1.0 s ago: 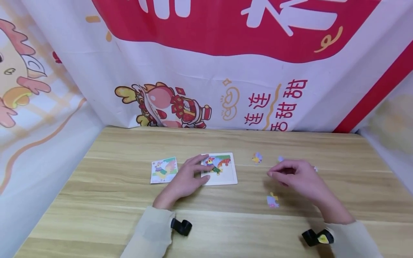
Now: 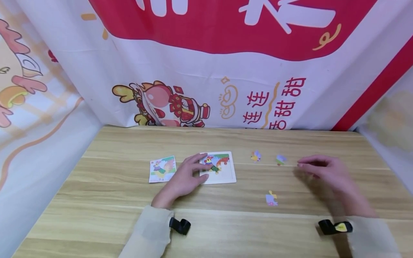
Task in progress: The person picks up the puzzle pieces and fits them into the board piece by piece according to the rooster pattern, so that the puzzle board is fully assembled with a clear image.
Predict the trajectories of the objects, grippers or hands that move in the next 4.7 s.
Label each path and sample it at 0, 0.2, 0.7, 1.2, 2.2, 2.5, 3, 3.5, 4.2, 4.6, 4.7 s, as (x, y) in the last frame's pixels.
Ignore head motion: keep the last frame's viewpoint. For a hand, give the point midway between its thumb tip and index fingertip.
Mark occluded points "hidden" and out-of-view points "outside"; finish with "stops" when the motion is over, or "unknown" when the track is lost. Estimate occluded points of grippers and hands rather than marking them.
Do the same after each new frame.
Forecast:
orange-red puzzle piece: (311, 168) (311, 168) (310, 168) (310, 168) (306, 158) (294, 151) (257, 152) (232, 161) (223, 163) stops
right hand: (293, 163) (305, 161) (311, 165) (310, 169) (303, 157) (292, 151) (257, 150) (234, 157) (224, 162) stops

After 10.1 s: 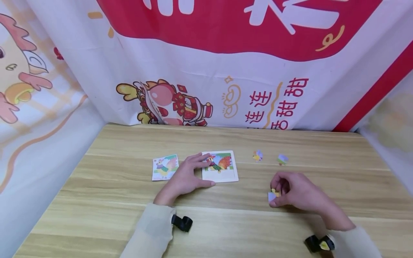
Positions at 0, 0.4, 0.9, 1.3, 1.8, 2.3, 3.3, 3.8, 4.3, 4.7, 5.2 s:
lavender and pink puzzle piece with yellow tab: (273, 196) (273, 188) (272, 183) (259, 179) (230, 175) (216, 172) (210, 173) stops
right hand: (267, 195) (267, 186) (268, 179) (256, 173) (227, 169) (213, 167) (208, 171) stops

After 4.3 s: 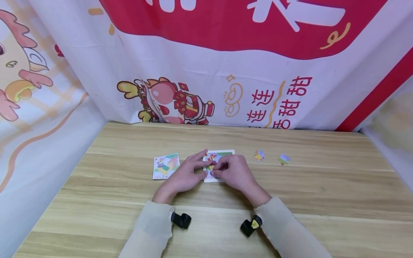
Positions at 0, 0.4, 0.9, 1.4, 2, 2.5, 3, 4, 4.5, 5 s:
yellow and lavender puzzle piece: (259, 155) (259, 155) (259, 155) (259, 155) (259, 155) (259, 155) (259, 157) (257, 158) (251, 157) (228, 164)
right hand: (209, 172) (210, 172) (210, 172) (227, 159) (261, 146) (256, 153) (254, 156) (254, 150) (247, 150) (229, 160)

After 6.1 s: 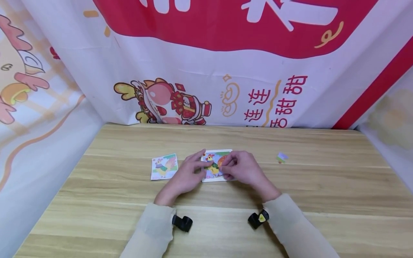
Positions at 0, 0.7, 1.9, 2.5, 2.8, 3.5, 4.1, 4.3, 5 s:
right hand: (218, 168) (219, 170) (219, 172) (220, 172) (224, 167) (275, 151) (277, 156) (276, 157) (272, 159)

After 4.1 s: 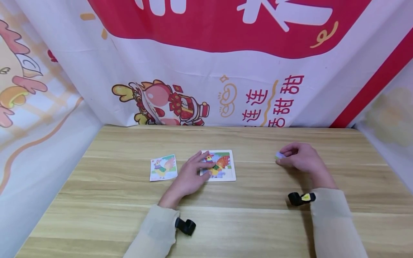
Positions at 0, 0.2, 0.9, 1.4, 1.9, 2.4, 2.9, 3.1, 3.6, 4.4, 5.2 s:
green and lavender puzzle piece: (281, 156) (281, 156) (278, 159) (269, 162) (247, 160) (232, 167) (229, 171) (227, 172) stops
right hand: (275, 156) (275, 157) (270, 159) (267, 158) (247, 158) (233, 165) (228, 167) (227, 169) (227, 171) stops

